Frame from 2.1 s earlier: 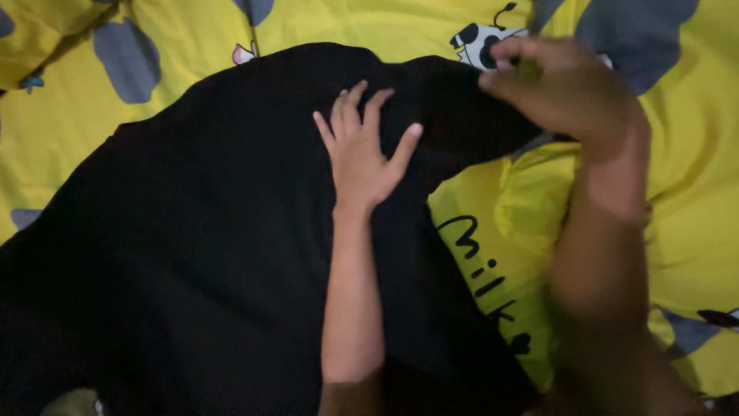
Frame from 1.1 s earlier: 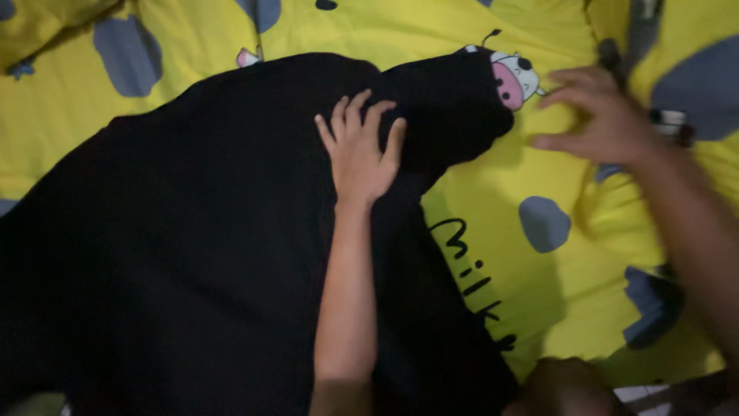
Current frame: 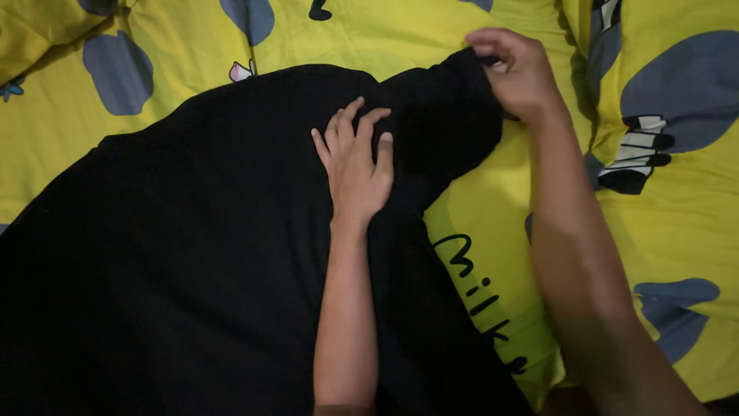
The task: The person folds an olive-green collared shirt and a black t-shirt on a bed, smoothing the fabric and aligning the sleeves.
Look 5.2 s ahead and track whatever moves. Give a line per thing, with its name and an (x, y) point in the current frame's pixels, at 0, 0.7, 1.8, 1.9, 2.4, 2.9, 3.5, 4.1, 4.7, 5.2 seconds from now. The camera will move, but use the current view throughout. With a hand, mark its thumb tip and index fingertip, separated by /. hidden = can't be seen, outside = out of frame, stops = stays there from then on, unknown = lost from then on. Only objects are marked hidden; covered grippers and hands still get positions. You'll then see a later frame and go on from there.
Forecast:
black t-shirt: (254, 272) (256, 272) (263, 262) (264, 264) (269, 280) (265, 291) (249, 289) (268, 280) (269, 287) (266, 286)
left hand: (388, 141)/(386, 113) (395, 138)/(378, 109) (420, 148)/(382, 107) (429, 151)/(387, 115) (423, 216)/(421, 214) (416, 226)/(413, 215) (402, 121)/(380, 83) (534, 191)/(505, 178) (525, 190)/(522, 183) (478, 181)/(477, 178)
right hand: (478, 64)/(467, 36) (538, 69)/(526, 62) (507, 192)/(529, 190) (505, 185)/(498, 177) (503, 119)/(502, 142) (503, 149)/(506, 155) (505, 125)/(509, 91) (511, 88)/(506, 78) (500, 107)/(514, 61) (490, 127)/(506, 70)

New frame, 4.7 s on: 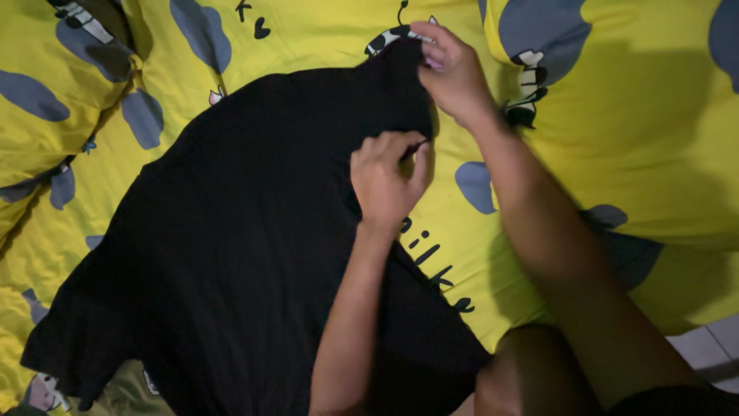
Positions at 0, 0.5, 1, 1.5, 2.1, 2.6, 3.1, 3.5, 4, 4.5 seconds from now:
black t-shirt: (266, 260) (265, 259) (263, 261) (265, 255) (264, 253) (283, 256) (280, 277) (291, 296) (295, 285) (293, 252)
left hand: (422, 147)/(419, 140) (378, 147)/(376, 145) (354, 140)/(352, 128) (399, 147)/(396, 128) (408, 134)/(401, 139) (450, 155)/(457, 145) (419, 395)/(388, 351) outside/(401, 364) outside outside
right hand: (419, 71)/(414, 26) (415, 91)/(408, 36) (405, 22)/(401, 32) (417, 24)/(431, 42) (418, 26)/(431, 39) unknown

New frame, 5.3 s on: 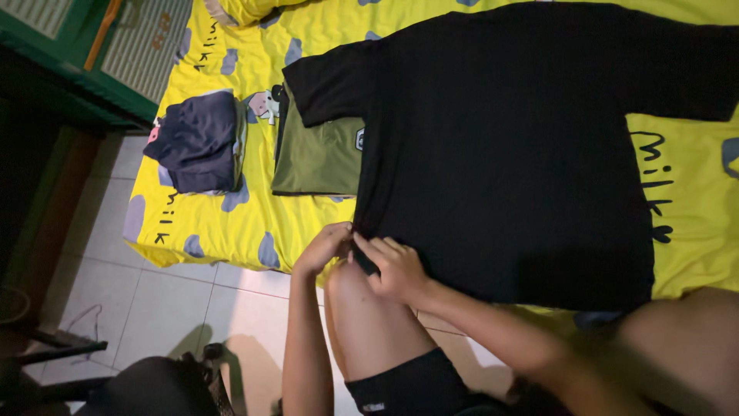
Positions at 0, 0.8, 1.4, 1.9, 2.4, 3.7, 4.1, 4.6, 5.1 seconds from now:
black t-shirt: (502, 150) (503, 176) (511, 168) (534, 169) (519, 182) (524, 175) (524, 174) (527, 177) (533, 166)
left hand: (348, 226)/(352, 235) (302, 83)/(294, 98) outside (503, 20)/(494, 20) (404, 39)/(403, 24) (445, 23)/(441, 14) (450, 20)/(444, 13) (449, 24)/(439, 20) unknown
right hand: (370, 269)/(355, 234) (365, 258)/(359, 254) (427, 275)/(427, 267) (458, 294)/(468, 281) (511, 104)/(522, 114) (550, 32)/(556, 15) (568, 43)/(569, 23) (578, 50)/(577, 32) (565, 44)/(579, 24)

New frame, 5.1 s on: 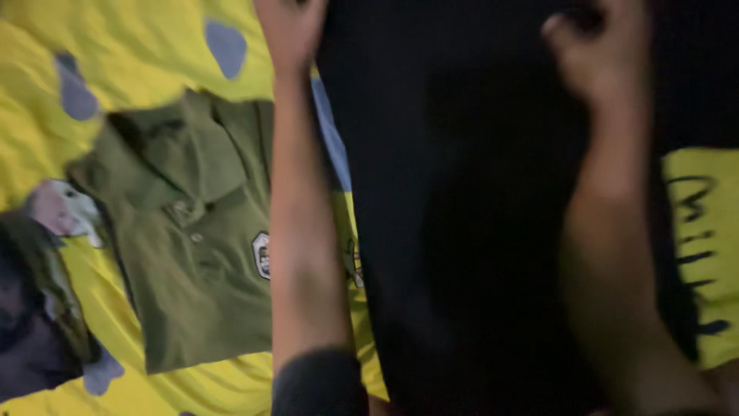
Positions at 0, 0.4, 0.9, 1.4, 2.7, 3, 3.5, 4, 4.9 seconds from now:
black t-shirt: (497, 173) (496, 223) (512, 230) (519, 251) (516, 209) (509, 189) (503, 200) (485, 209) (471, 190)
right hand: (560, 40)/(583, 2) (466, 164)/(486, 127) (429, 273)/(454, 270) (455, 399)/(469, 365) (540, 36)/(568, 33) outside outside outside (336, 36)/(335, 13)

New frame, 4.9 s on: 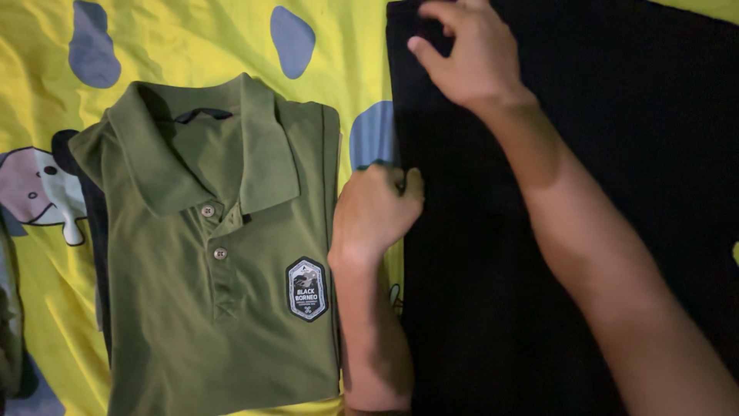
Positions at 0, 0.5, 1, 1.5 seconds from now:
black t-shirt: (560, 237) (571, 249) (577, 295) (520, 275)
left hand: (415, 170)/(407, 191) (440, 137)/(421, 77) (473, 202)/(452, 141) outside
right hand: (421, 38)/(426, 11) (451, 117)/(456, 65) (478, 252)/(488, 188) outside

